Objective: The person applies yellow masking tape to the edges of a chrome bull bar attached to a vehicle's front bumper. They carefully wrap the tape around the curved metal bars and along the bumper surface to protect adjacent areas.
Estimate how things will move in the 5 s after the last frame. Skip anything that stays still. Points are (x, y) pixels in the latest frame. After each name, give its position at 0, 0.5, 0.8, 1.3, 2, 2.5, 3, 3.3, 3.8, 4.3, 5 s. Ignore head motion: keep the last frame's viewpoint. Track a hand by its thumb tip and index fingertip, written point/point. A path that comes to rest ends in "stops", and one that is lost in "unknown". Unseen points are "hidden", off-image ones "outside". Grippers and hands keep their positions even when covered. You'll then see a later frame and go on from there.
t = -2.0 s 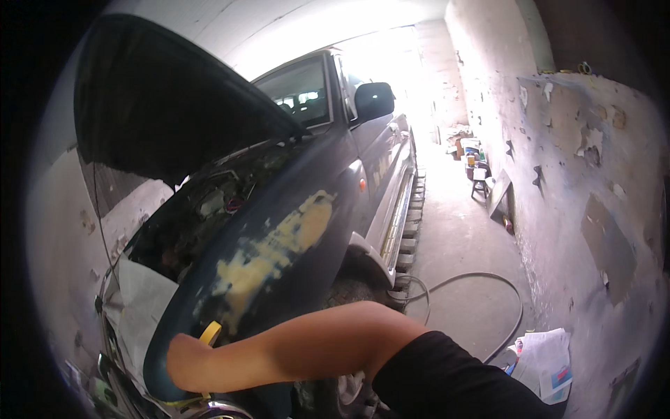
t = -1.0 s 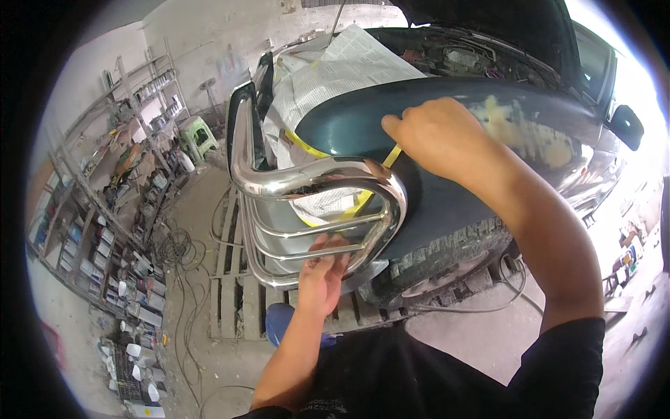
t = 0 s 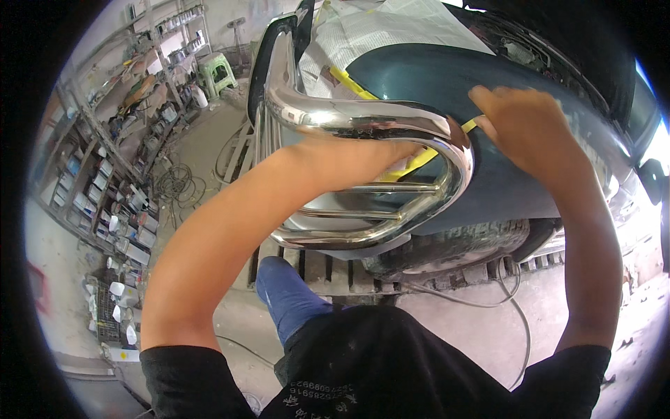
roll of yellow masking tape: hidden hidden hidden hidden hidden hidden (485, 180) (481, 191) (507, 256) (486, 274) (470, 286)
left hand: (386, 159)/(409, 149) (394, 148)/(402, 137) (400, 150)/(400, 140) (413, 148)/(405, 141) (418, 146)/(416, 135) (416, 143)/(418, 133) (412, 142)/(406, 143) (404, 144)/(401, 143) (394, 149)/(384, 140) (411, 171)/(396, 158) (380, 192)/(395, 170)
right hand: (488, 118)/(489, 104) (494, 126)/(493, 109) (495, 126)/(495, 112) (488, 109)/(485, 98) (476, 110)/(480, 94) (490, 126)/(489, 113) (486, 167)/(486, 149) (481, 183)/(484, 162) (521, 239)/(523, 223) (497, 260)/(500, 246) (477, 276)/(480, 263)

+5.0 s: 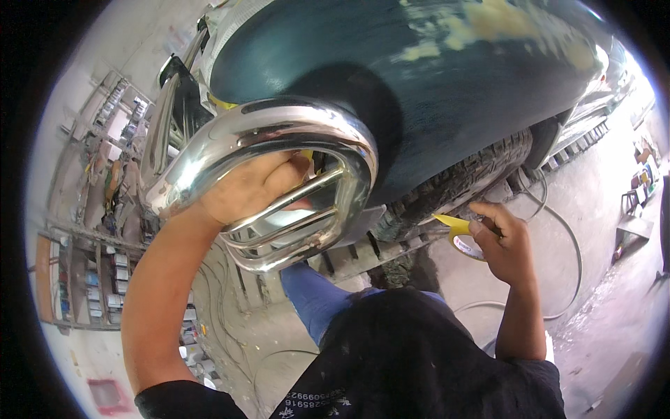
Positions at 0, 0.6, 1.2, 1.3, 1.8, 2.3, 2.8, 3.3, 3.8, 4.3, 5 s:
roll of yellow masking tape: (470, 242) (464, 257) (465, 267) (466, 266) (466, 271) (473, 255) (437, 282) (397, 283) (386, 266) (387, 286) (397, 299)
left hand: (303, 194)/(303, 164) (309, 169)/(318, 150) (283, 186)/(316, 161) (285, 189)/(316, 157) (273, 181)/(308, 162) (252, 181)/(280, 152) (317, 290)/(314, 259) (336, 270)/(334, 247) (334, 262)/(323, 250) (324, 260)/(311, 248) (288, 282)/(268, 270)
right hand: (473, 227)/(474, 209) (469, 243)/(472, 227) (473, 250)/(473, 237) (472, 250)/(474, 236) (473, 256)/(475, 242) (489, 239)/(488, 221) (426, 290)/(434, 253) (393, 296)/(389, 269) (386, 278)/(381, 244) (383, 285)/(372, 249) (367, 344)/(351, 352)

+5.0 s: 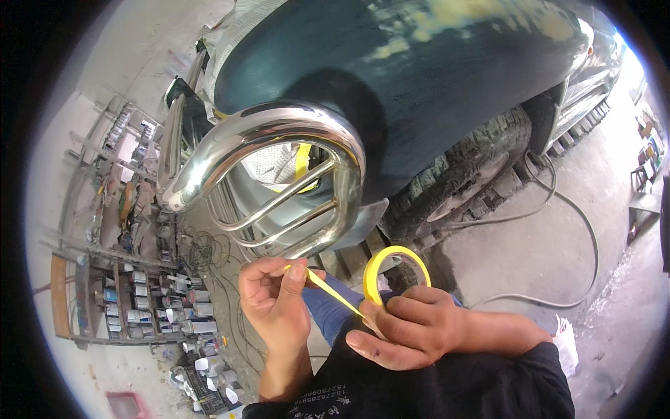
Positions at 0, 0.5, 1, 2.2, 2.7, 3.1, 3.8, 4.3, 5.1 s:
roll of yellow masking tape: (398, 279) (421, 304) (425, 267) (407, 273) (407, 270) (406, 271) stops
short strip of yellow tape: (327, 290) (224, 268) (274, 178) hidden (311, 159) (302, 160) (311, 165) stops
left hand: (296, 269)/(278, 259) (195, 267)/(188, 268) (252, 229)/(265, 216) (260, 189)/(267, 174) (289, 189)/(304, 164) (284, 161)/(287, 141) (294, 167)/(301, 143) (309, 163)/(316, 148) (306, 152)/(313, 135)
right hand: (373, 327)/(354, 331) (410, 360)/(390, 375) (417, 295)/(413, 286) (407, 291)/(402, 284) (406, 288)/(402, 276) (403, 288)/(397, 277) stops

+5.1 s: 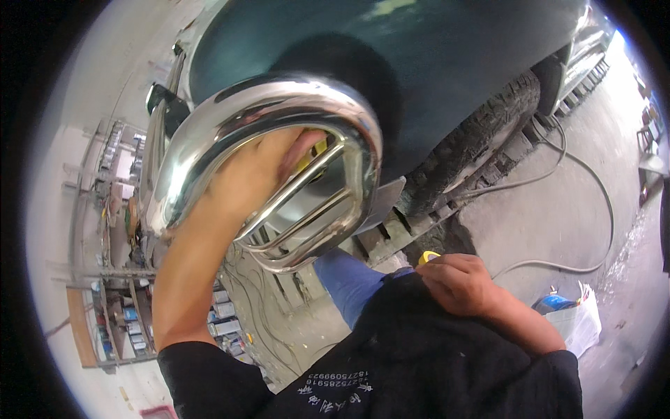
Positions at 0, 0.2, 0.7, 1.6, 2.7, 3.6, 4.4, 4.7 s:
short strip of yellow tape: (318, 149) (322, 137) (322, 145) (323, 126) (326, 119) (316, 93) (318, 126) (316, 134)
left hand: (305, 137)/(310, 116) (319, 137)/(320, 115) (338, 134)/(322, 100) (325, 112)/(324, 91) (312, 100)/(306, 104) (296, 103)/(299, 111) (313, 127)/(298, 70) (320, 137)/(301, 46)

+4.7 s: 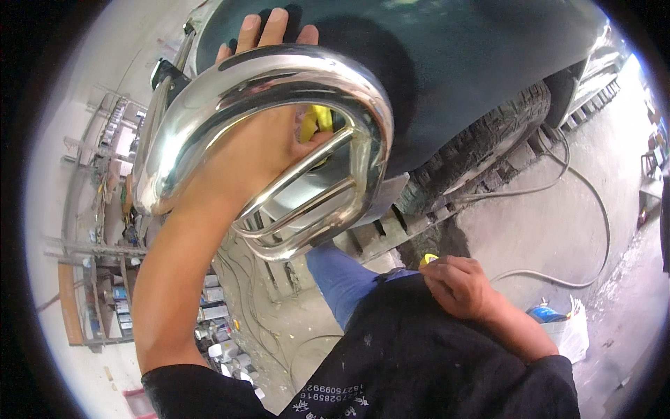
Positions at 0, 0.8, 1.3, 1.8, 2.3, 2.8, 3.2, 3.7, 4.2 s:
left hand: (327, 123)/(317, 27) (305, 159)/(321, 135) (310, 153)/(322, 130) (308, 154)/(323, 138) (308, 169)/(325, 157) (280, 161)/(313, 147) (285, 153)/(311, 143) (316, 156)/(339, 134) (260, 166)/(289, 145)

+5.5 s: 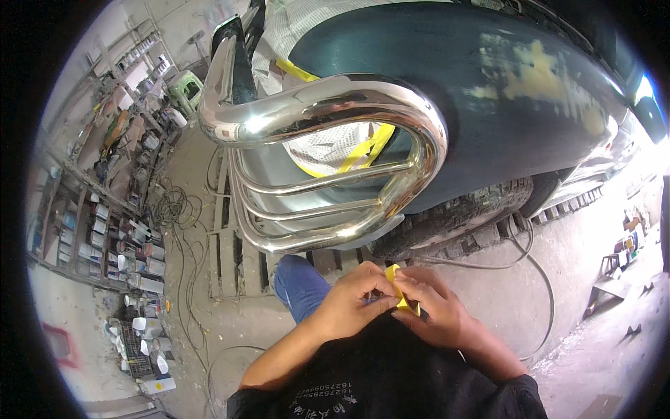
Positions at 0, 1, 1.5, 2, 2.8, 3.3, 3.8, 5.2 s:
roll of yellow masking tape: (402, 288) (426, 308) (412, 299) (412, 294) (415, 295) (412, 297) (416, 299) (418, 289)
short strip of yellow tape: hidden (317, 227) (370, 137) (376, 134) stops
left hand: (394, 304)/(393, 288) (290, 220)/(283, 218) (347, 144)/(348, 129) (372, 134)/(366, 116) (343, 114)/(340, 106) (377, 131)/(374, 113) (341, 105)/(326, 91) (373, 289)/(365, 285)
right hand: (399, 312)/(396, 279) (404, 344)/(402, 347) (405, 320)/(406, 309) (404, 317)/(407, 307) (408, 317)/(408, 309) (404, 318)/(403, 310) (407, 322)/(409, 314) (403, 309)/(394, 283)

